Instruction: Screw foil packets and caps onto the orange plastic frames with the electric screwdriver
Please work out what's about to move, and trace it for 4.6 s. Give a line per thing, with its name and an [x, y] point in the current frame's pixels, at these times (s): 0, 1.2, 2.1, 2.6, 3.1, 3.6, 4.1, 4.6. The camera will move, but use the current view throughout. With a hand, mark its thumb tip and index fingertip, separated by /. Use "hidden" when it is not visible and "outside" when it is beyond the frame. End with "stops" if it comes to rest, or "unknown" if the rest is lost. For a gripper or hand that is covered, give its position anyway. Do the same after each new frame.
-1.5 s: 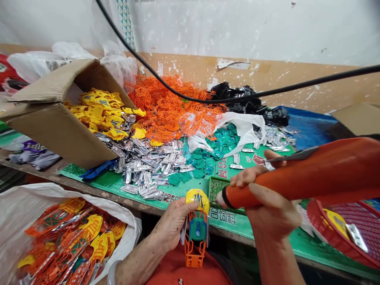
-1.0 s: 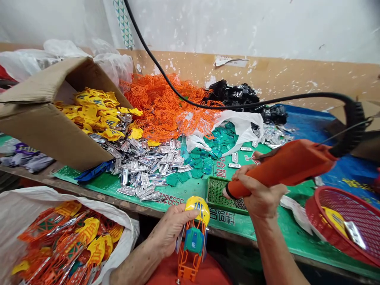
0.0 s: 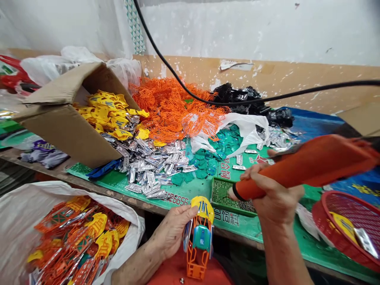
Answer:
orange electric screwdriver: [300, 168] [283, 172] [281, 190] [299, 165] [310, 126] stops
orange frame assembly with yellow hood and teal cap: [199, 237] [200, 236] [196, 237] [191, 236] [177, 226] [151, 230] [83, 249] hidden
left hand: [201, 207]/[207, 215] [203, 207]/[205, 214] [202, 207]/[202, 217] [198, 205]/[195, 212] [187, 209]/[191, 216] [127, 230]/[148, 214] [64, 265]/[80, 253] [171, 141]/[172, 142]
right hand: [252, 171]/[266, 162] [237, 186]/[248, 165] [218, 197]/[232, 171] [252, 169]/[270, 149] [207, 198]/[207, 172] [165, 200]/[164, 202] [97, 234]/[92, 233] [184, 149]/[187, 151]

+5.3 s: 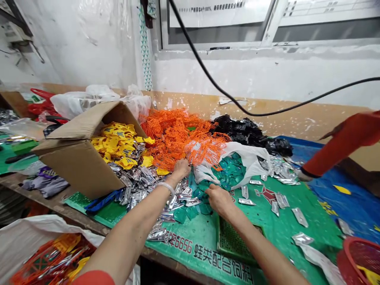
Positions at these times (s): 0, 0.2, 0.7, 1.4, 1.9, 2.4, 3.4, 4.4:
orange plastic lattice frame: hidden hidden [180, 157] [191, 240] [198, 253] [192, 231] [192, 236] [197, 241]
teal plastic cap: hidden hidden hidden [205, 220] [201, 228] [210, 228] [202, 240] [203, 244]
right hand: [204, 198]/[205, 194] [201, 196]/[201, 191] [203, 188]/[204, 185] [206, 229]/[199, 208] [205, 243]/[195, 226] [208, 236]/[210, 223] [204, 246]/[201, 228] [205, 250]/[201, 239]

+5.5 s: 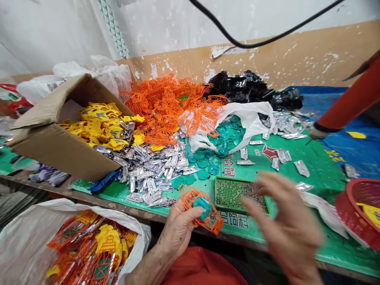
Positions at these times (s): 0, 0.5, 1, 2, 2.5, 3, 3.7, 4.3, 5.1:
orange electric screwdriver: [350, 103] [374, 112] [292, 131] [288, 160] [286, 161] [290, 161] [282, 163] [277, 166] [278, 175]

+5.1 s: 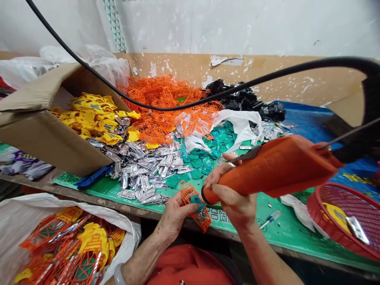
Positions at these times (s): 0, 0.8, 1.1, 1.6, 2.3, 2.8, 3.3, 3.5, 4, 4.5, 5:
orange electric screwdriver: [267, 171] [287, 167] [283, 169] [282, 170] [311, 166] [284, 164] [281, 166] [280, 167] [287, 170] [283, 169] [277, 171]
left hand: [202, 206]/[200, 191] [202, 203]/[199, 190] [201, 203]/[198, 189] [201, 204]/[202, 192] [199, 201]/[200, 192] [197, 202]/[199, 191] [198, 202]/[199, 192] [198, 202]/[200, 191] [199, 201]/[199, 192] stops
right hand: [213, 182]/[221, 158] [243, 175]/[255, 160] [241, 177]/[251, 168] [239, 177]/[246, 175] [253, 176]/[266, 151] [232, 178]/[247, 150] [230, 179]/[244, 152] [229, 181]/[243, 153] [232, 182]/[246, 157] [240, 177]/[248, 174] [236, 177]/[245, 174]

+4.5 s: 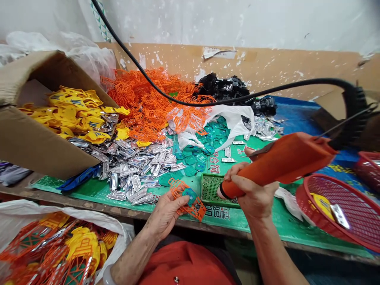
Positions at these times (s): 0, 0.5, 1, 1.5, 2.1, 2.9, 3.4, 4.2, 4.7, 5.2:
orange electric screwdriver: [275, 165] [269, 166] [271, 166] [274, 167] [264, 167] [264, 177] [261, 176] [291, 141] [329, 73] [329, 73]
orange plastic lattice frame: [188, 199] [188, 200] [189, 201] [188, 201] [187, 201] [187, 202] [187, 201] [186, 200] [177, 199] [179, 200]
teal plastic cap: [189, 196] [189, 197] [190, 197] [190, 196] [189, 196] [189, 197] [188, 196] [186, 194] [180, 195] [184, 202]
left hand: [193, 196]/[192, 187] [194, 198]/[192, 188] [191, 196]/[190, 189] [188, 193]/[192, 190] [187, 192]/[191, 191] [186, 189]/[192, 188] [185, 188]/[191, 188] [188, 196]/[184, 186] [180, 194]/[177, 184] [182, 199]/[179, 191]
right hand: [233, 174]/[240, 170] [229, 174]/[238, 170] [231, 173]/[241, 160] [224, 180]/[238, 152] [215, 182]/[230, 152] [210, 188]/[226, 156] [209, 188]/[221, 159] [213, 158]/[218, 162] [252, 149]/[253, 149] [245, 161]/[249, 159]

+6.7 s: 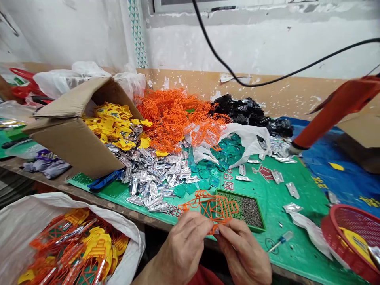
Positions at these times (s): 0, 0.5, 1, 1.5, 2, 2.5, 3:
orange plastic lattice frame: [209, 211] [214, 213] [214, 215] [211, 216] [218, 214] [216, 215] [213, 217]
teal plastic cap: hidden hidden hidden [208, 212] [215, 212] [213, 213] [210, 214]
silver foil packet: [216, 230] [218, 237] [219, 237] [215, 237] [207, 228] hidden hidden
left hand: [199, 233]/[217, 227] [206, 240]/[221, 235] [206, 236]/[222, 237] [209, 237]/[219, 238] [200, 226]/[209, 224] [208, 229]/[216, 228] [204, 229]/[211, 238]
right hand: [222, 234]/[217, 229] [225, 242]/[220, 238] [223, 241]/[220, 235] [220, 236]/[213, 226] [228, 236]/[223, 228] [224, 237]/[222, 230] [220, 235]/[217, 232]

